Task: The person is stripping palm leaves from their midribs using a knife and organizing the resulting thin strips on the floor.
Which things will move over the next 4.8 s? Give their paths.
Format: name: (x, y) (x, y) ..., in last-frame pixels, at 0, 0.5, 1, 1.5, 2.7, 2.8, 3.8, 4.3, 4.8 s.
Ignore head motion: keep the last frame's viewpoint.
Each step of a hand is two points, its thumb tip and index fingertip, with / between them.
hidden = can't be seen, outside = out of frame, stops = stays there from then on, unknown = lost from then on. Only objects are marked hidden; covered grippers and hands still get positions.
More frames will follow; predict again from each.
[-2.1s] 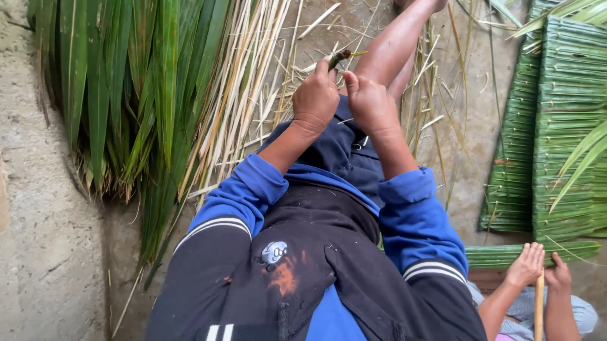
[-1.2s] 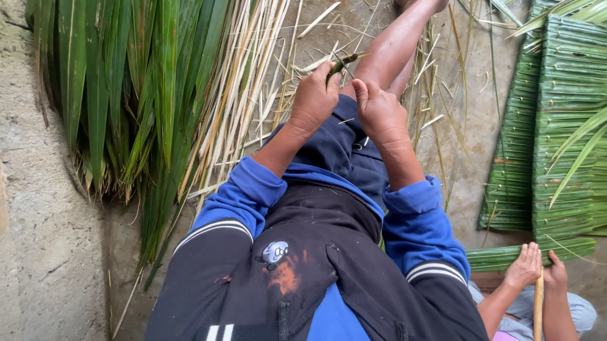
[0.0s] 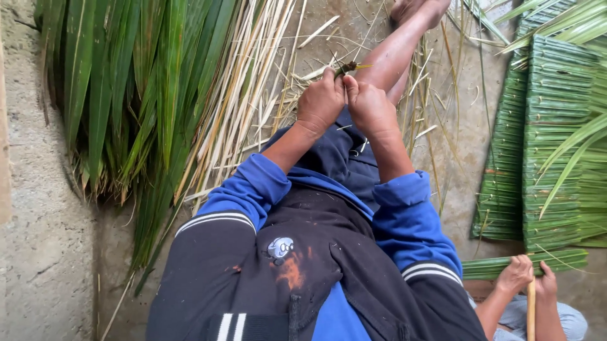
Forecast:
small curved knife: (342, 78) (347, 76) (356, 87) (395, 71) (360, 80) (357, 80) (359, 73) (363, 70) (364, 78)
green palm stalk with a knobby end: (340, 73) (347, 72) (354, 80) (357, 78) (343, 66) (345, 66) (345, 72) (348, 80) (347, 88)
left hand: (343, 78)/(334, 84) (345, 81)/(343, 89) (346, 87)/(347, 100) (352, 88)/(347, 95) (341, 76)/(339, 72) (341, 77)/(338, 74) (340, 78)/(342, 92) (341, 92)/(350, 95) (341, 107)/(353, 101)
right hand: (347, 77)/(351, 95) (352, 80)/(354, 93) (357, 95)/(367, 88) (374, 69)/(372, 73) (369, 85)/(369, 95) (362, 85)/(366, 94) (351, 73)/(365, 82) (342, 89)/(379, 70) (346, 93)/(380, 86)

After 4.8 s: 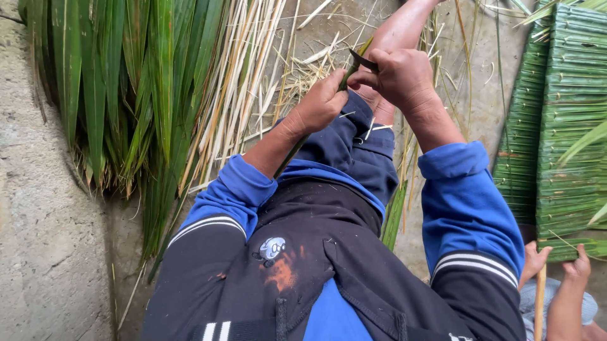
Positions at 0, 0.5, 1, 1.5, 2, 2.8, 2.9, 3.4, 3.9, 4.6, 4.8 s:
small curved knife: (366, 63) (367, 60) (365, 63) (352, 64) (363, 73) (354, 67) (350, 61) (348, 57) (343, 61) stops
green palm stalk with a knobby end: (348, 75) (346, 77) (341, 62) (344, 50) (345, 50) (348, 55) (344, 63) (341, 57) (337, 50) stops
left hand: (342, 95)/(354, 88) (342, 93)/(357, 87) (341, 69)/(343, 65) (343, 59)/(348, 65) (337, 54)/(349, 63) (344, 68)/(347, 59) (348, 70)/(347, 60) (350, 63)/(340, 56) (333, 56)/(339, 59) stops
right hand: (347, 80)/(383, 71) (347, 76)/(396, 69) (373, 70)/(384, 84) (356, 69)/(353, 78) (363, 85)/(365, 86) (360, 78)/(357, 83) (359, 78)/(357, 83) (354, 74)/(358, 85) (350, 66)/(344, 92) (350, 69)/(352, 87) (349, 72)/(352, 89)

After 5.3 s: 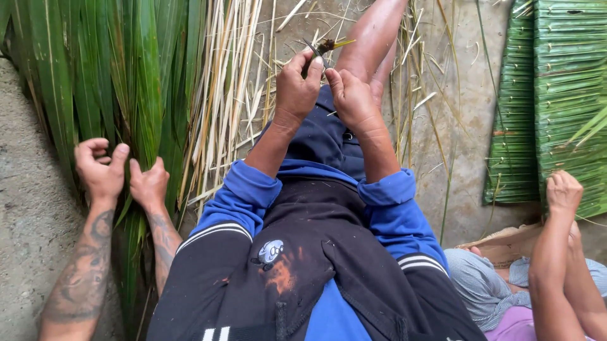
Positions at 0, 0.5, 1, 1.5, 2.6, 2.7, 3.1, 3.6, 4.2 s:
small curved knife: (319, 58) (313, 48) (319, 55) (320, 55) (326, 56) (336, 54) (321, 61) (321, 61) (316, 58)
left hand: (317, 63)/(318, 55) (315, 57)/(305, 47) (313, 52)/(323, 63) (316, 60)/(319, 49) (320, 62)/(315, 51) (320, 60)/(313, 54) (313, 61)/(314, 62) (314, 64)/(313, 64) (310, 59)/(320, 64)
right hand: (330, 74)/(335, 91) (323, 66)/(330, 80) (327, 65)/(322, 93) (331, 70)/(330, 91) (336, 64)/(332, 93) (343, 61)/(340, 90) (331, 75)/(337, 93) (330, 72)/(339, 85) (326, 58)/(329, 89)

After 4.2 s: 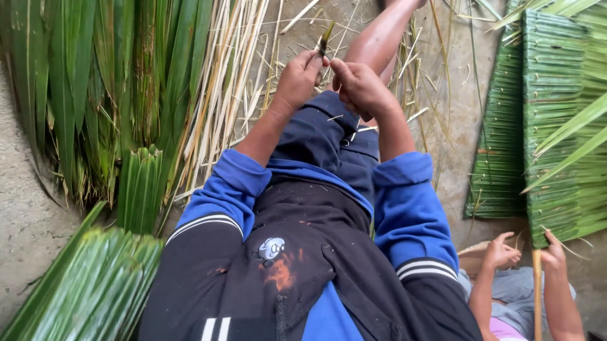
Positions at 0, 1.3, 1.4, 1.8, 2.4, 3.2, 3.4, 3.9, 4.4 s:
small curved knife: (326, 58) (318, 51) (315, 48) (317, 59) (322, 62) (323, 58) (325, 57) (320, 63) (315, 54)
green palm stalk with a knobby end: (321, 51) (316, 45) (312, 40) (310, 63) (309, 58) stops
left hand: (319, 58)/(329, 64) (314, 55)/(317, 57) (307, 52)/(308, 51) (313, 58)/(319, 69) (312, 65)/(314, 59) (315, 63)/(325, 63) (313, 61)/(316, 61) (310, 64)/(306, 59) (312, 67)/(308, 69)
right hand: (336, 58)/(336, 90) (325, 59)/(331, 72) (319, 58)/(329, 68) (327, 64)/(327, 94) (331, 72)/(336, 96) (332, 61)/(338, 98) (335, 63)/(338, 95) (330, 68)/(334, 100) (322, 58)/(327, 88)

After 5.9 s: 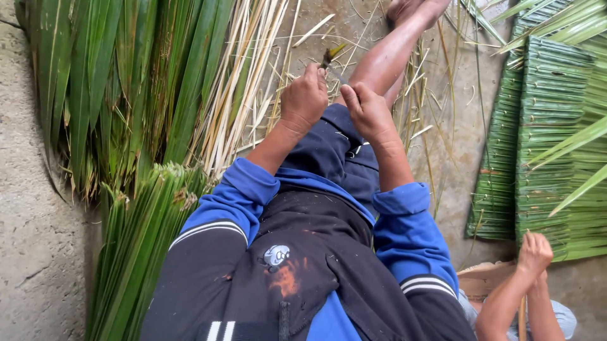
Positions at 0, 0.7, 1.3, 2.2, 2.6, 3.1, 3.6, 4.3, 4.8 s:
small curved knife: (332, 76) (323, 72) (323, 77) (348, 59) (361, 56) (373, 70) (337, 77) (328, 74) (330, 74)
green palm stalk with a knobby end: (323, 64) (321, 64) (325, 71) (331, 81) (334, 82) (334, 75) (331, 77) (325, 73) (328, 71)
left hand: (321, 72)/(320, 75) (318, 77)/(326, 89) (325, 74)/(323, 102) (336, 85)/(329, 92) (335, 89)/(331, 91) (331, 84)/(332, 84) (334, 83)/(330, 84) (327, 83)/(322, 81) (327, 76)/(327, 87)
right hand: (343, 89)/(346, 98) (333, 80)/(343, 95) (331, 81)/(341, 95) (335, 62)/(342, 81) (342, 64)/(344, 73) (387, 66)/(365, 84) (343, 90)/(346, 108) (333, 81)/(339, 100) (340, 80)/(335, 107)

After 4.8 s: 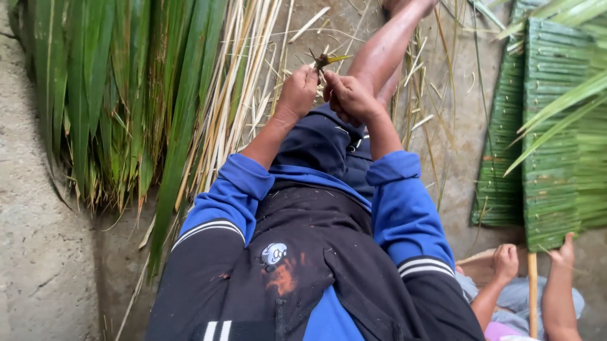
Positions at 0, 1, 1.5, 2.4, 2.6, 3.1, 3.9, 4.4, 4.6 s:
small curved knife: (321, 68) (315, 68) (316, 68) (314, 59) (325, 69) (335, 70) (324, 73) stops
green palm stalk with a knobby end: (318, 65) (313, 63) (317, 63) (313, 52) (317, 63) (313, 72) stops
left hand: (317, 70)/(318, 82) (312, 74)/(308, 71) (311, 76)/(318, 78) (310, 65)/(315, 68) (316, 73)/(317, 89) (315, 69)/(320, 75) stops
right hand: (330, 74)/(328, 101) (325, 76)/(334, 96) (327, 78)/(338, 90) (320, 64)/(332, 78) (323, 71)/(342, 78) (341, 75)/(338, 92) (333, 83)/(338, 106) stops

